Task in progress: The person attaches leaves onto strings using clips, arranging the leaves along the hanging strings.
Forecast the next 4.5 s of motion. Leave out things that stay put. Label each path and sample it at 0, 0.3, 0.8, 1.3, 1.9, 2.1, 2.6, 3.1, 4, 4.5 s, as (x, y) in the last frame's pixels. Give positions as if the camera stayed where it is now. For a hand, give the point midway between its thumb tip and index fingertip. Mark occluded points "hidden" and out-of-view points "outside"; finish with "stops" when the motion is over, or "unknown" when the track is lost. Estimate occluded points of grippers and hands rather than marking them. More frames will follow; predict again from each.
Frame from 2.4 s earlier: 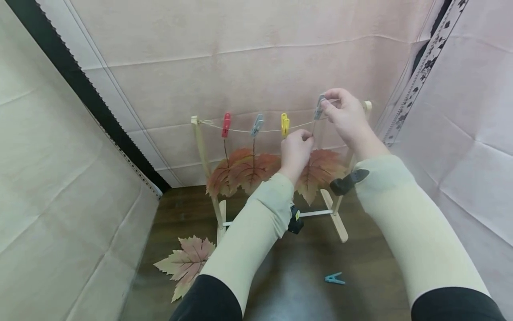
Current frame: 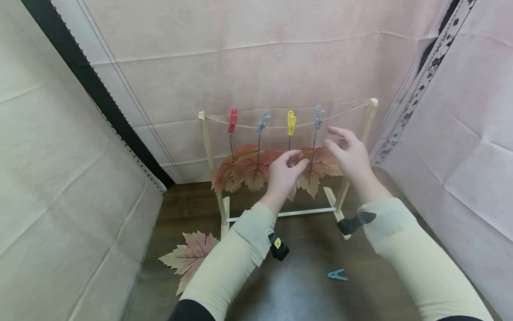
left hand: (304, 156) (302, 166) (296, 183) (290, 195) (277, 209) (273, 211) (258, 223) (243, 237) (223, 256) (224, 256)
right hand: (326, 132) (326, 145) (321, 172) (315, 192) (312, 210) (313, 213) (315, 229) (319, 244) (326, 261) (329, 268)

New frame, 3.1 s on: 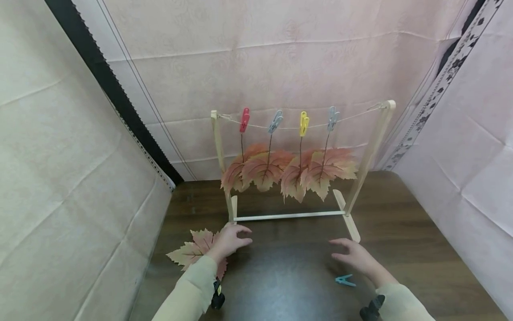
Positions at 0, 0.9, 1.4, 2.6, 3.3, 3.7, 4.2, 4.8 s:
red-orange maple leaf: (198, 251) (198, 253) (198, 253) (228, 262) (253, 248) (274, 233) (293, 221) (306, 211)
turquoise clothespin: (345, 281) (345, 281) (343, 279) (341, 258) (347, 222) (352, 207) (358, 184) (364, 160)
left hand: (251, 237) (230, 255) (230, 255) (242, 237) (259, 222) (269, 212) (287, 200) (300, 189)
right hand: (328, 247) (335, 266) (337, 272) (341, 258) (346, 224) (353, 201) (359, 175) (366, 148)

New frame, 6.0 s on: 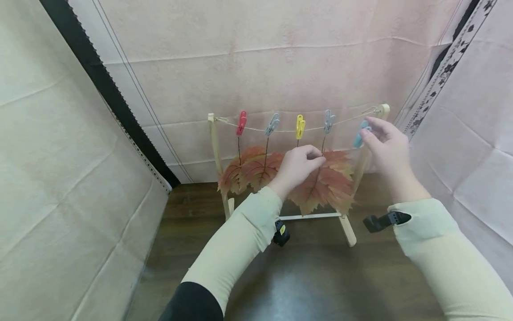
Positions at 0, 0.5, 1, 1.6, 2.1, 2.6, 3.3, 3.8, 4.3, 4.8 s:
red-orange maple leaf: (322, 187) (336, 181) (354, 174) (360, 174) (363, 168) (365, 166) (360, 166) (345, 172) stops
turquoise clothespin: (362, 135) (368, 116) (370, 107) (367, 107) (361, 109) (359, 110) (355, 114) (350, 116) stops
left hand: (322, 158) (335, 151) (343, 143) (344, 142) (347, 140) (347, 137) (345, 141) (342, 147) (333, 150) (316, 152)
right hand: (363, 122) (371, 104) (372, 97) (368, 95) (362, 97) (359, 99) (355, 101) (360, 98) (360, 109) (351, 124)

